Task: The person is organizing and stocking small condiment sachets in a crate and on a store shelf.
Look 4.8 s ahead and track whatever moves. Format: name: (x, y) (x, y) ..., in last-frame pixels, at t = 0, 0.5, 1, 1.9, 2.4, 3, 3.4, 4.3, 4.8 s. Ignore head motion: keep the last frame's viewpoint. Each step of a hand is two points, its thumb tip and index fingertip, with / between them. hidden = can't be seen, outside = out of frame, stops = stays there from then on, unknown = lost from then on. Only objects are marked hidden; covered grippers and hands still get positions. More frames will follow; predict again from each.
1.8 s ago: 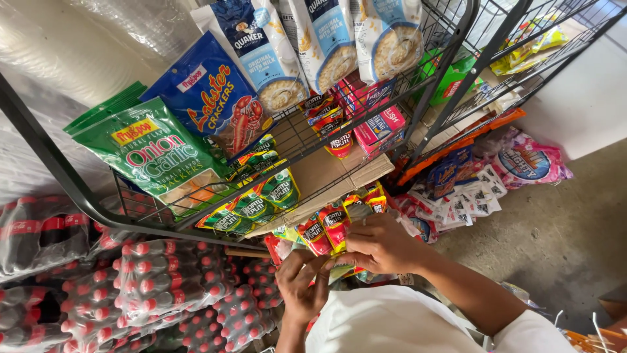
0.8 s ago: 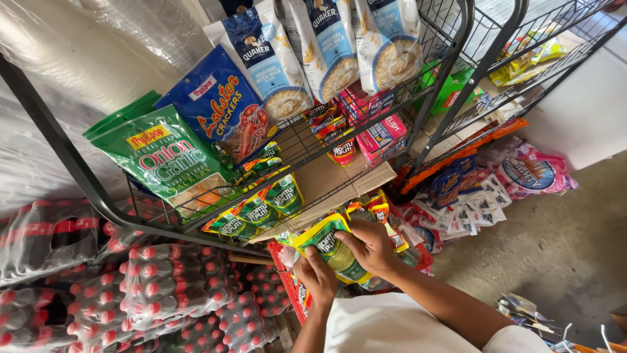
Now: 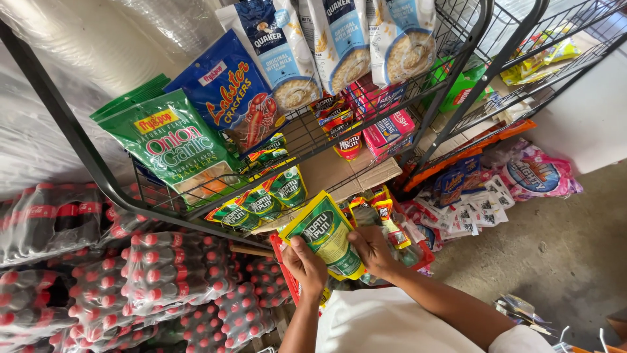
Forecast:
green Datu Puti pouch: (325, 237) (314, 238) (355, 244) (307, 133) hidden hidden hidden hidden (299, 124)
green Datu Puti pouch: (293, 228) (293, 228) (293, 228) (293, 228) (293, 228) (293, 228) (293, 228) (286, 259) (311, 274)
left hand: (295, 240)/(307, 255) (296, 250)/(301, 255) (343, 237)/(334, 243) (289, 137)/(278, 128) (277, 115)/(278, 99) (303, 136)/(297, 121) (311, 244)/(311, 238) outside/(298, 347) (346, 286)/(332, 271)
right hand: (353, 236)/(353, 245) (364, 221)/(367, 226) (360, 232)/(357, 230) (319, 130)/(317, 126) (310, 114)/(310, 104) (319, 130)/(309, 119) (346, 234)/(344, 230) (292, 245)/(290, 247) (316, 287)/(330, 286)

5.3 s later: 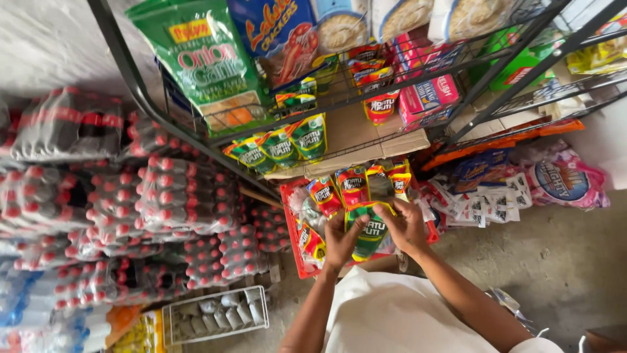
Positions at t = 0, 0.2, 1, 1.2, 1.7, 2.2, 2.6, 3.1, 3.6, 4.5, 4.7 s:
green Datu Puti pouch: (368, 230) (363, 233) (373, 223) (385, 223) (386, 211) (374, 206) (355, 149) (340, 98) (326, 79) (323, 87) (323, 87)
left hand: (365, 218)/(367, 215) (351, 213)/(353, 220) (352, 203)/(357, 215) (373, 206)/(373, 213) (392, 231)/(379, 218) (379, 235)/(372, 214) (356, 161)/(347, 139) (328, 94)/(327, 85) (315, 74)/(309, 60) (330, 142)/(325, 128) (311, 181)/(307, 167)
right hand: (376, 208)/(378, 210) (372, 211)/(377, 218) (381, 211)/(375, 219) (396, 193)/(385, 204) (403, 188)/(394, 190) (394, 183)/(391, 191) (378, 142)/(371, 147) (349, 92)/(351, 96) (333, 60)/(333, 49) (384, 84)/(386, 82) (382, 85)/(384, 88)

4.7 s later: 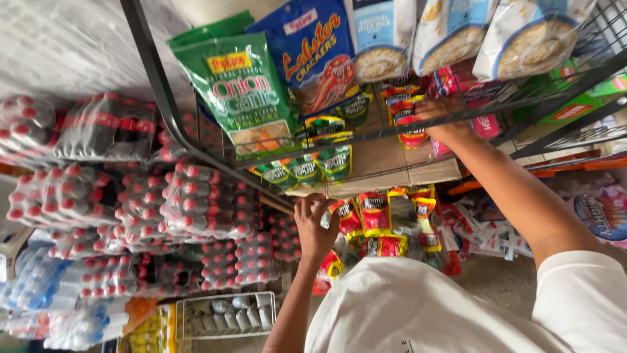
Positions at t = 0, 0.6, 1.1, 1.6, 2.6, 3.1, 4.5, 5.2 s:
red Datu Puti pouch: (374, 213) (379, 220) (372, 250) (379, 267) (360, 271) (361, 276) (411, 151) (420, 146)
left hand: (336, 213)/(334, 199) (338, 269)/(340, 263) (359, 272)/(359, 269) (391, 308)/(381, 280) (347, 286)/(345, 279) (343, 281)/(344, 272) (403, 154)/(397, 134) (405, 174)/(386, 143)
right hand: (418, 114)/(420, 117) (376, 234)/(387, 207) (369, 264)/(365, 249) (373, 243)/(371, 241) (353, 282)/(354, 273) (372, 268)/(375, 270) (420, 146)/(422, 145) (420, 188)/(423, 181)

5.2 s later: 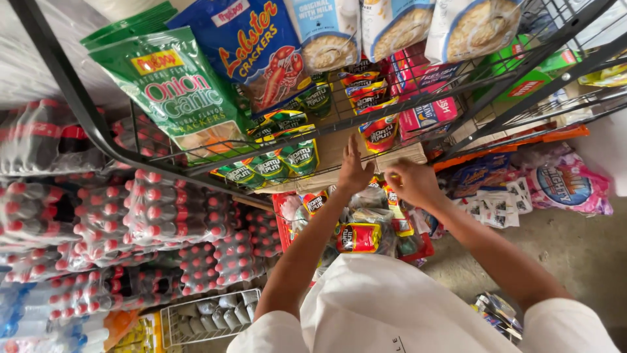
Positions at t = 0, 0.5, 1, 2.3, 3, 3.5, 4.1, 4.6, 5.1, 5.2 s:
red Datu Puti pouch: (396, 208) (402, 218) (395, 233) (376, 268) (352, 263) (364, 268) (388, 268) (390, 240) (373, 234) (372, 231)
left hand: (372, 164)/(350, 134) (389, 239)/(369, 210) (408, 256)/(400, 236) (347, 252)/(346, 250) (327, 244)/(327, 241) (339, 246)/(338, 247) (375, 241)/(375, 255) (382, 229)/(377, 229) (370, 238)/(363, 228) (363, 236)/(359, 226)
right hand: (386, 176)/(389, 169) (395, 216)/(407, 205) (404, 238)/(412, 226) (411, 256)/(401, 251) (402, 347)/(405, 343) (398, 281)/(392, 274) (375, 225)/(380, 235) (385, 213)/(387, 215) (380, 222)/(378, 219) (380, 221)/(377, 218)

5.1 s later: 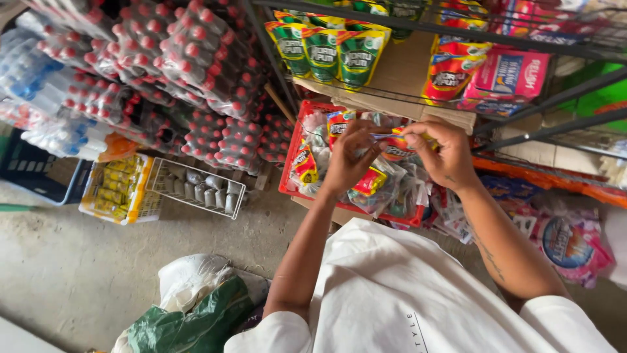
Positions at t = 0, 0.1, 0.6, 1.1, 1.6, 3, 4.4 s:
red Datu Puti pouch: (394, 146) (394, 143) (401, 143) (414, 113) (414, 111) (414, 33) (414, 33)
left hand: (389, 146)/(388, 134) (382, 143)/(384, 131) (388, 135)/(388, 131) (398, 149)/(382, 111) (409, 125)/(411, 103) (412, 99)/(411, 86) (371, 204)/(352, 185)
right hand: (408, 136)/(407, 135) (409, 134)/(407, 132) (404, 119)/(400, 112) (427, 115)/(421, 105) (439, 102)/(431, 93) (452, 68)/(469, 28) (372, 195)/(373, 191)

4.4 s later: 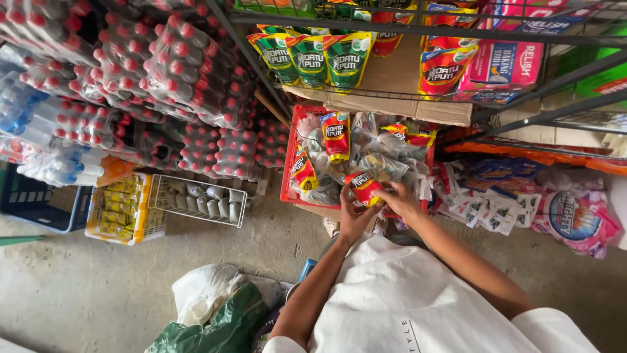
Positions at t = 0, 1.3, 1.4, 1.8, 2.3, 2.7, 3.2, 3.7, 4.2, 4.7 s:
red Datu Puti pouch: (364, 188) (387, 177) (389, 173) (392, 165) (413, 169) (437, 149) (428, 165) (393, 168) (422, 148) (432, 137)
left hand: (375, 204)/(353, 186) (376, 171)/(376, 167) (377, 169)/(378, 158) (378, 174)/(380, 171) (394, 164)/(400, 158) (391, 137)/(388, 134) (386, 167)/(382, 154) (395, 168)/(393, 157) (396, 131)/(401, 129) (426, 119)/(436, 109)
right hand: (374, 194)/(374, 189) (382, 199)/(386, 182) (382, 196)/(385, 176) (390, 181)/(390, 174) (419, 173)/(425, 165) (447, 186)/(458, 135) (428, 158)/(426, 169) (460, 129)/(450, 136) (437, 140)/(439, 138) (438, 136)/(435, 119)

